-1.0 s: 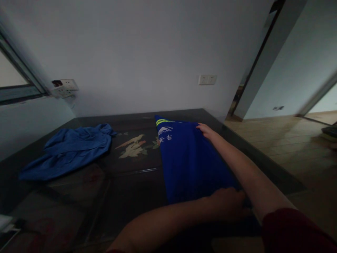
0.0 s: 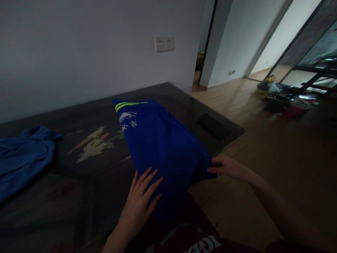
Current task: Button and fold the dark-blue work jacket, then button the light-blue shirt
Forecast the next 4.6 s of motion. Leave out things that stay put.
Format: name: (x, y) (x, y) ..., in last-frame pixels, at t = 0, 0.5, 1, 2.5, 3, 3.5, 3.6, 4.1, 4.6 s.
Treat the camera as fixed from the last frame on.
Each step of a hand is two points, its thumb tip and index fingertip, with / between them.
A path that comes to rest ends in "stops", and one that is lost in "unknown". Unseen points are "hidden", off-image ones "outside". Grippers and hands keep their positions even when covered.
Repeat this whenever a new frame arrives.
dark-blue work jacket: (160, 146) (165, 149) (161, 145) (160, 146) (155, 150) (161, 154) (161, 154) (161, 151) (161, 150)
left hand: (155, 192)/(163, 178) (162, 196)/(167, 178) (158, 196)/(164, 179) (159, 212)/(158, 207) (143, 204)/(141, 194) (120, 202)/(129, 190) (114, 186)/(126, 181) (170, 122)/(173, 121) (174, 118)/(173, 119)

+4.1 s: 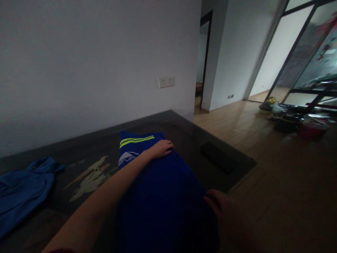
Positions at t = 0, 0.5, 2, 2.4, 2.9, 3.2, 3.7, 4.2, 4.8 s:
dark-blue work jacket: (161, 188) (160, 188) (164, 183) (162, 180) (155, 182) (155, 181) (156, 182) (157, 182) (160, 185)
left hand: (171, 151)/(174, 150) (175, 148)/(174, 148) (124, 141)/(125, 145) (127, 140)/(126, 143) (115, 144)/(112, 144) (118, 143)/(117, 139) (137, 154)/(137, 147) (140, 156)/(142, 150) unknown
right hand: (206, 196)/(205, 199) (206, 195)/(209, 201) (160, 134)/(162, 135) (156, 134)/(159, 134) (149, 134)/(150, 131) (151, 131)/(151, 127) (153, 135)/(153, 132) (161, 146)/(165, 148) (162, 148)/(165, 149)

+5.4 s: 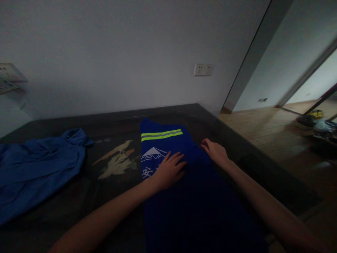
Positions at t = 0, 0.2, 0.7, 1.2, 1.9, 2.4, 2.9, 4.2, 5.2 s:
dark-blue work jacket: (183, 186) (183, 182) (180, 179) (180, 179) (180, 179) (180, 179) (180, 179) (174, 176) (173, 175)
left hand: (185, 173)/(189, 163) (207, 207)/(211, 186) (224, 225)/(240, 218) (225, 240)/(237, 238) outside outside (170, 196)/(182, 188) (149, 124)/(147, 125) (148, 126)/(146, 127)
right hand: (202, 145)/(203, 144) (195, 141)/(192, 139) (177, 141)/(176, 135) (178, 143)/(176, 136) (177, 145)/(175, 138) unknown

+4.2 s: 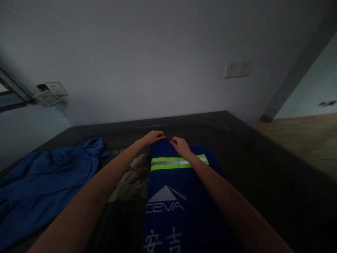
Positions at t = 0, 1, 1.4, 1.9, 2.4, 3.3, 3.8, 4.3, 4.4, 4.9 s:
dark-blue work jacket: (195, 214) (194, 216) (197, 216) (197, 221) (197, 221) (196, 215) stops
left hand: (165, 137)/(163, 138) (165, 139)/(163, 140) (167, 143)/(168, 141) (174, 156)/(174, 148) (169, 151)/(170, 141) (155, 138)/(154, 142) (157, 130)/(157, 140) (159, 148)/(161, 145) (160, 145)/(160, 145) (163, 136)/(164, 137)
right hand: (170, 142)/(170, 143) (174, 137)/(173, 139) (195, 153)/(193, 148) (195, 159)/(193, 150) (195, 159)/(193, 150) (177, 144)/(175, 138) (165, 141)/(167, 142) (165, 154)/(163, 150) (165, 153)/(163, 151) (166, 146)/(161, 145)

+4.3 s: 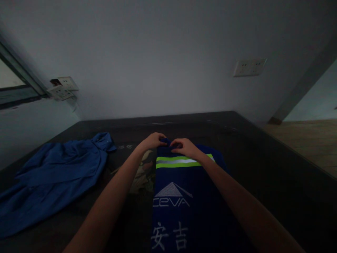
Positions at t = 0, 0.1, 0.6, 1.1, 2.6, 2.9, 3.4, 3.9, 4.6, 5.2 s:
dark-blue work jacket: (200, 212) (200, 212) (200, 211) (199, 209) (199, 210) (199, 211) (199, 206) (202, 225) stops
left hand: (166, 145)/(168, 143) (166, 143)/(167, 142) (170, 133)/(171, 135) (167, 135)/(166, 132) (162, 136)/(159, 143) (161, 139)/(160, 139) (174, 145)/(172, 136) (176, 148)/(176, 139) (176, 148)/(176, 140) (191, 201)/(193, 181)
right hand: (172, 151)/(169, 148) (172, 151)/(169, 148) (173, 143)/(168, 143) (173, 135)/(170, 136) (170, 139)/(167, 134) (171, 140)/(168, 135) (181, 130)/(176, 128) (197, 157)/(197, 148) (202, 155)/(199, 146) (219, 213)/(212, 187)

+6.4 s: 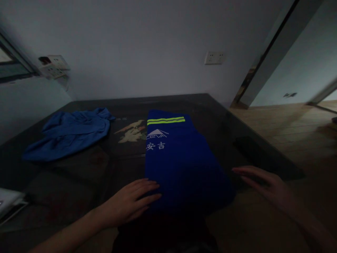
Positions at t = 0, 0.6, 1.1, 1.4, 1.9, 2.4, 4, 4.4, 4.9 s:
dark-blue work jacket: (178, 156) (178, 156) (178, 160) (184, 164) (177, 151) (176, 152) (175, 142) stops
left hand: (145, 204)/(161, 197) (154, 203)/(168, 193) (153, 231)/(167, 231) (148, 164)/(156, 163) (154, 154)/(152, 143) (164, 139)/(162, 135) (146, 155)/(146, 144) (151, 162)/(145, 162) (149, 168)/(144, 174)
right hand: (243, 180)/(233, 171) (231, 188)/(221, 181) (228, 206)/(213, 205) (225, 161)/(222, 166) (209, 152)/(204, 142) (209, 157)/(194, 155) (217, 140)/(214, 137) (209, 154)/(210, 150) (211, 158)/(211, 148)

